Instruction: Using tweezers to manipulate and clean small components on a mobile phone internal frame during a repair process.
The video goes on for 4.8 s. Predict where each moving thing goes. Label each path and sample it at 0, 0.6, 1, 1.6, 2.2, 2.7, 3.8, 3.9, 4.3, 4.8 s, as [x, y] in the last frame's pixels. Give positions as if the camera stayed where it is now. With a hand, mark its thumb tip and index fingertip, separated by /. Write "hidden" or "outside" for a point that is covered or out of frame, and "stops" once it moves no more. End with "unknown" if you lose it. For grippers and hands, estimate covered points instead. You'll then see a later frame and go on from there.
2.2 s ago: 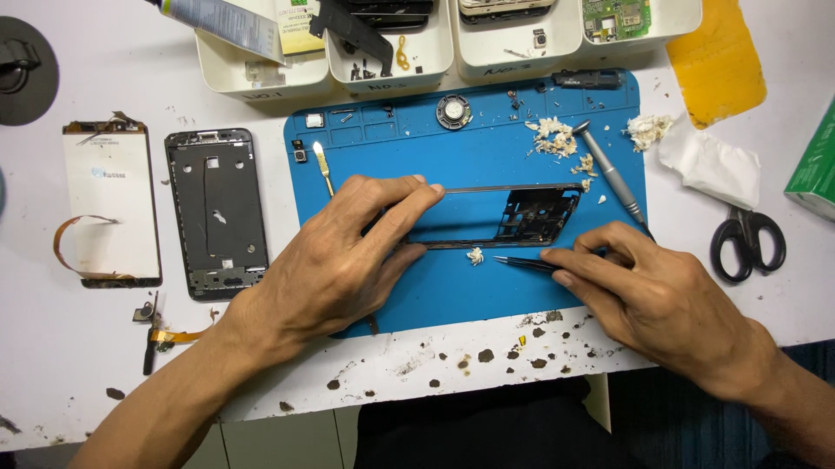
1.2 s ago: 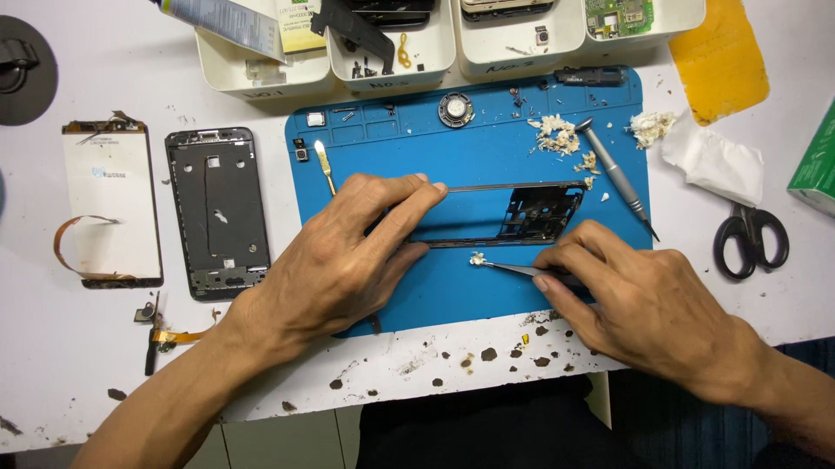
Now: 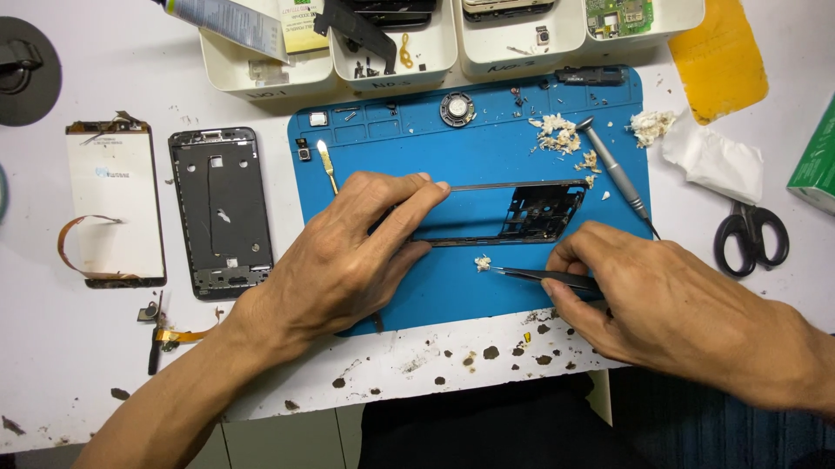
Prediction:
black tweezers: [564, 279] [562, 283] [559, 296] [570, 310] [584, 296] [592, 313] [562, 316] [558, 312] [570, 305] [602, 268]
small white wad of tissue: [483, 262] [483, 263] [487, 264] [483, 265] [483, 265] [483, 265] [483, 252] [481, 245] [497, 239] [503, 235]
right hand: [550, 300]/[555, 271] [545, 298]/[558, 277] [550, 306]/[551, 287] [543, 314]/[543, 295] [559, 292]/[551, 276] [556, 296]/[566, 268] [540, 308]/[544, 284] [530, 310]/[532, 284] [542, 304]/[543, 280] [587, 258]/[576, 247]

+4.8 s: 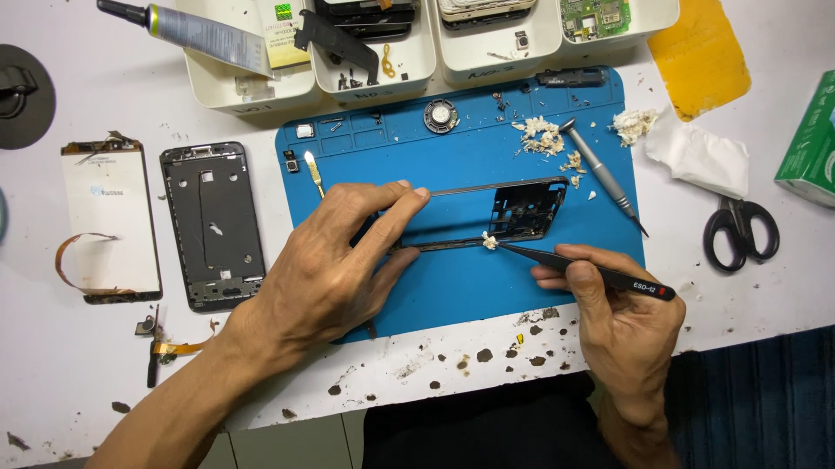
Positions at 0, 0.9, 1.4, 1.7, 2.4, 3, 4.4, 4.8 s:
black tweezers: [587, 271] [587, 263] [586, 253] [585, 254] [570, 248] [547, 240] [533, 256] [536, 253]
small white wad of tissue: [489, 241] [484, 245] [485, 241] [488, 242] [485, 249] [463, 244] stops
right hand: [571, 262]/[562, 251] [568, 279]/[558, 254] [564, 269]/[555, 249] [570, 267]/[557, 245] [565, 237]/[550, 234] [556, 235]/[522, 236] [538, 254]/[515, 248] [542, 252]/[517, 246]

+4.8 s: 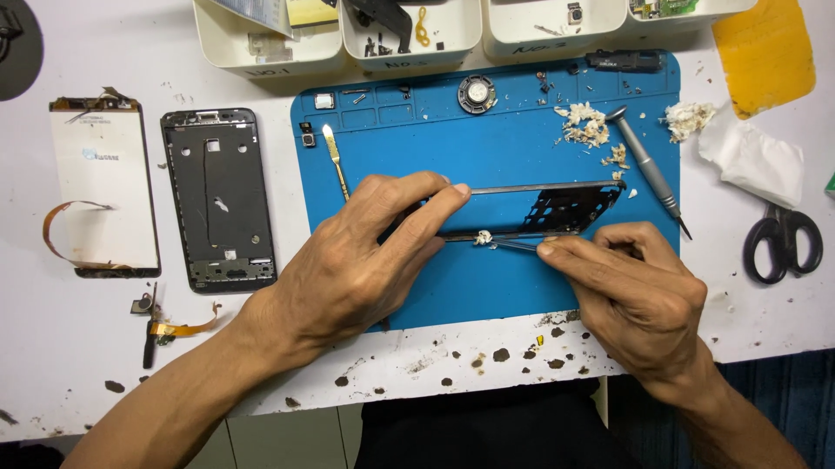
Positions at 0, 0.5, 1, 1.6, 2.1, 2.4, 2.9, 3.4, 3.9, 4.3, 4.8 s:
black tweezers: [569, 253] [569, 250] [570, 243] [558, 242] [557, 242] [569, 245] [564, 245] [555, 242] [556, 243] [557, 243] [549, 242]
small white wad of tissue: [483, 237] [484, 238] [484, 240] [474, 238] [472, 238] [482, 238] [478, 242] [468, 238] [471, 238] [471, 238] [463, 239]
right hand: [574, 251]/[550, 244] [574, 253]/[551, 243] [578, 247]/[551, 239] [593, 246]/[538, 240] [589, 247]/[537, 243] [591, 250]/[551, 241] [593, 253]/[546, 248] [582, 248]/[536, 244] [584, 250]/[538, 244] [582, 250]/[538, 244] [567, 250]/[525, 244]

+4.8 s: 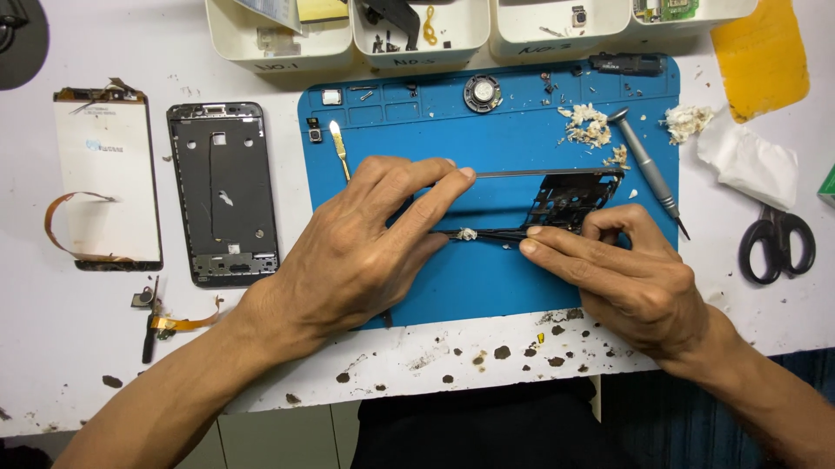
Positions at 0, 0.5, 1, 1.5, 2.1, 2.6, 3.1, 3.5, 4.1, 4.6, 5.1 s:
black tweezers: [552, 238] [559, 237] [565, 244] [596, 267] [621, 233] [591, 231] [574, 238] [576, 229] [585, 226] [578, 225] [575, 224]
right hand: [570, 246]/[529, 240] [586, 250]/[546, 236] [602, 266]/[558, 241] [587, 300]/[570, 258] [598, 235]/[600, 212] [571, 242]/[568, 214] [557, 250]/[552, 223] [559, 237]/[553, 217] [569, 240]/[570, 216] [598, 244]/[569, 220] [574, 224]/[571, 212]

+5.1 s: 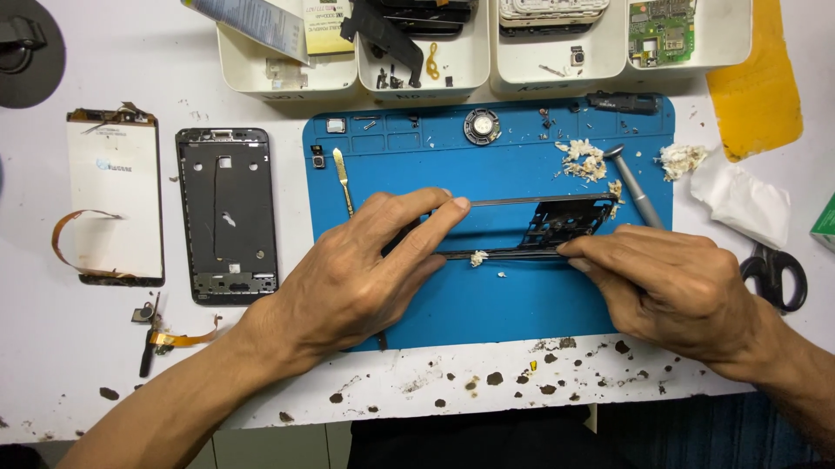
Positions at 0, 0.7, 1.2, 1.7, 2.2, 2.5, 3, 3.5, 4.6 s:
black phone internal frame: [543, 225] [541, 225] [543, 224] [544, 225] [546, 234] [550, 240] [558, 234] stops
black tweezers: [571, 257] [561, 261] [559, 264] [561, 260] [551, 264] [557, 269] [561, 263] [566, 263] [598, 266]
small white wad of tissue: [479, 258] [470, 256] [469, 256] [470, 257] [470, 264] [472, 269] [474, 262] [478, 261] [510, 262]
left hand: [445, 248]/[459, 205] [444, 246]/[461, 205] [440, 245]/[461, 205] [445, 247]/[462, 207] [447, 267]/[466, 215] [454, 275]/[472, 217] [438, 266]/[479, 207] [436, 260]/[472, 206] [433, 257]/[474, 206]
right hand: [570, 257]/[567, 245] [583, 276]/[559, 254] [581, 284]/[558, 265] [584, 272]/[555, 258] [557, 274]/[545, 261] [565, 280]/[549, 266] [565, 270]/[552, 258] [579, 275]/[563, 259] [601, 271]/[591, 257]

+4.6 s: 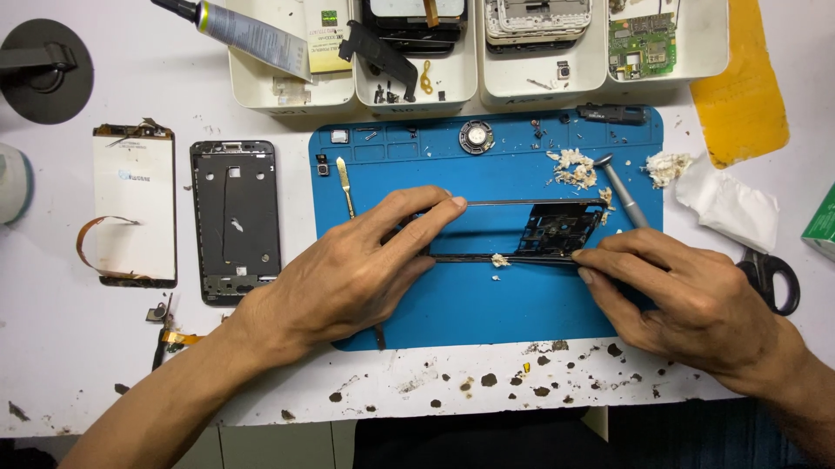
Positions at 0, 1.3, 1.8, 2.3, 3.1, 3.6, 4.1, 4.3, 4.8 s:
black tweezers: [583, 264] [593, 263] [590, 275] [590, 267] [589, 269] [569, 269] [559, 270] stops
small white wad of tissue: [500, 261] [509, 259] [509, 259] [509, 257] [508, 262] [486, 259] stops
right hand: [586, 269]/[576, 255] [593, 272]/[592, 249] [594, 282]/[597, 256] [584, 282]/[595, 251] [584, 278]/[595, 267] [562, 283]/[566, 258] [576, 279]/[551, 259] stops

